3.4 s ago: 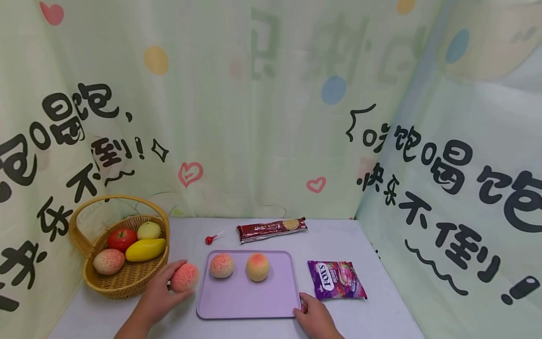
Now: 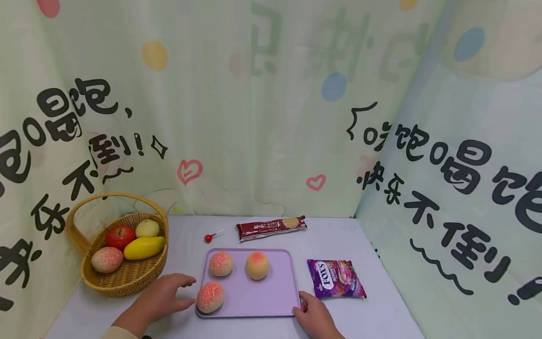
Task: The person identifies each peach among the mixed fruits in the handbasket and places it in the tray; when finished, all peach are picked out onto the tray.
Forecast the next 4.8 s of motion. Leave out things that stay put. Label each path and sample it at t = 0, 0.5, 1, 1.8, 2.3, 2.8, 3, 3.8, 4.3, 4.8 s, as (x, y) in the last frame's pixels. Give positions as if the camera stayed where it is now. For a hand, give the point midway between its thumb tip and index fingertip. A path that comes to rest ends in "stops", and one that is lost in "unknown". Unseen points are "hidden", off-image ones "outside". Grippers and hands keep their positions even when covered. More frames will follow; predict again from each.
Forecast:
left hand: (206, 290) (191, 270) (173, 256) (150, 246) (140, 249) (130, 251) (130, 253) (130, 256) (131, 254) (131, 251)

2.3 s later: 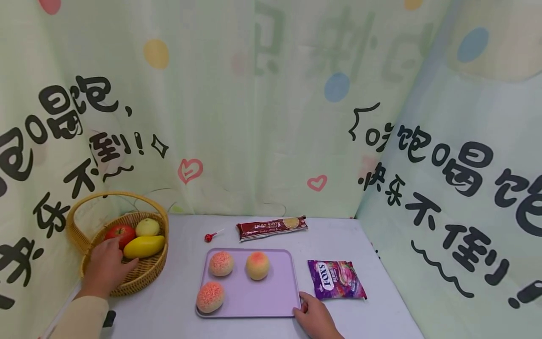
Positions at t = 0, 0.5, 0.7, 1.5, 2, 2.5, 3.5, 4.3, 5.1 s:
pink speckled peach: (108, 258) (110, 257) (110, 256) (116, 258) (116, 257) (114, 255) (123, 249) (139, 249) (156, 249)
left hand: (140, 248) (129, 250) (130, 252) (130, 255) (131, 253) (131, 250) (141, 243) (158, 244) (177, 245)

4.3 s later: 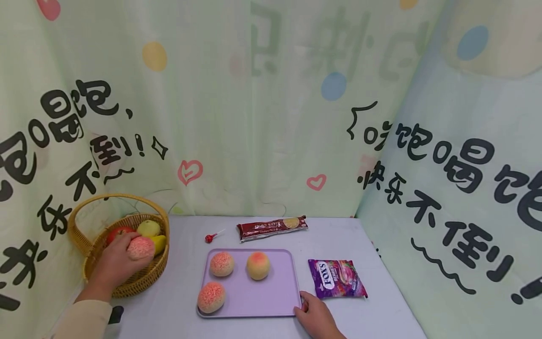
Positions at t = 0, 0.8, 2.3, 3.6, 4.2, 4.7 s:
pink speckled peach: (140, 250) (157, 250) (198, 261) (232, 285) (242, 289) (255, 295)
left hand: (159, 245) (178, 245) (215, 258) (246, 282) (256, 286) (269, 290)

